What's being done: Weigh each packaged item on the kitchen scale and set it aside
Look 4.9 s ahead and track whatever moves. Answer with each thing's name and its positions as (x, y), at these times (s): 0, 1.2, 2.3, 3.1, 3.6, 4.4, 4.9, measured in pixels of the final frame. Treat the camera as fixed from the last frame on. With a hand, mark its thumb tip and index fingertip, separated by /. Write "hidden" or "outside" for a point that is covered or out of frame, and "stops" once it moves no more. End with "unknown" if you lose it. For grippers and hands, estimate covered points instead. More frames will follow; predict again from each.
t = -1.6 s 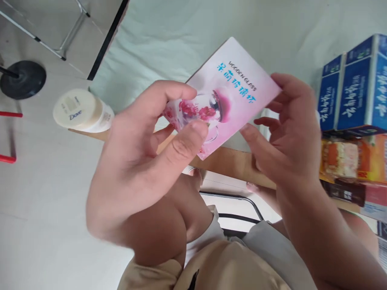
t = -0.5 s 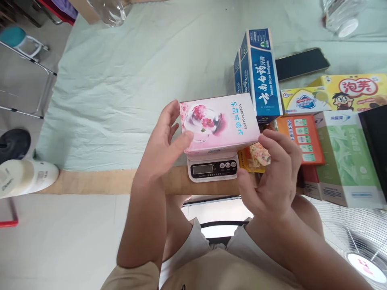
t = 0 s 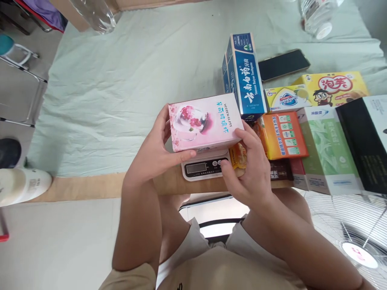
pink glass cup box: (206, 123) (349, 129) (338, 130) stops
cream Dove jar: (23, 185) (23, 185) (23, 185) (23, 185) (15, 193) (160, 171) (203, 138)
left hand: (199, 161)/(186, 107) (372, 64)/outside outside outside/(21, 197) outside/(1, 222) (151, 198)/(150, 158) (192, 156)/(191, 126)

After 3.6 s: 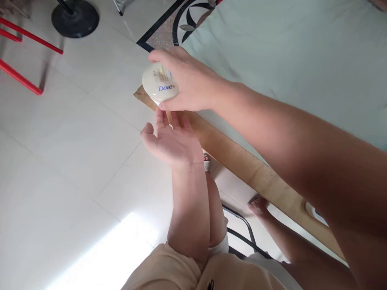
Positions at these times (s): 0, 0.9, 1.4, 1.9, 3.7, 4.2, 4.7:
cream Dove jar: (160, 83) outside outside outside (274, 104) (158, 85) (173, 95)
left hand: (146, 119)/(164, 108) outside (371, 199)/outside outside unknown
right hand: (171, 102)/(150, 63) (381, 227)/outside outside outside (247, 128)/(272, 87) (162, 110)/(155, 72) (268, 170)/(270, 158)

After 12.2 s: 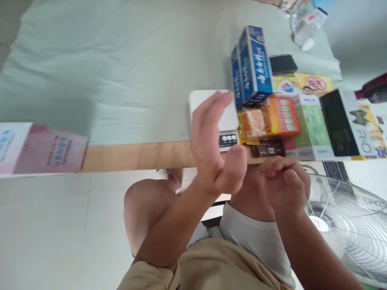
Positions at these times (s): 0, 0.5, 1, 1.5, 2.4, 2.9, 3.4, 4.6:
yellow COME ON box: (375, 130) (375, 130) (375, 130) (345, 131) (381, 118) outside outside (327, 87)
left hand: (237, 159)/(247, 99) outside/(384, 131) outside/(380, 123) (343, 113)/(336, 104) unknown
right hand: (286, 168)/(273, 172) (379, 166)/outside (376, 164)/outside (347, 155)/(333, 163) (366, 142)/(346, 150) unknown

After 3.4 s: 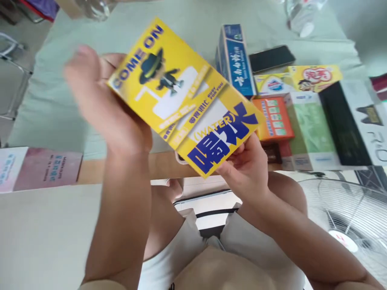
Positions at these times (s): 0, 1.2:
yellow COME ON box: (183, 97) (200, 110)
left hand: (50, 50)/(130, 80) (157, 107)/(166, 88)
right hand: (210, 166)/(237, 159) (203, 162)/(221, 154)

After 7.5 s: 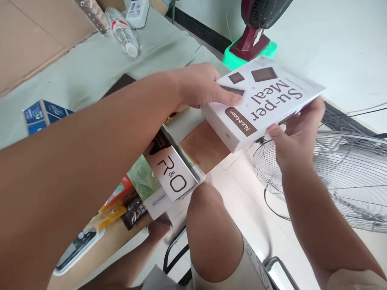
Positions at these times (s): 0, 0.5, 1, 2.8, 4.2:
white Super Meal box: (263, 101) (139, 158) outside outside outside

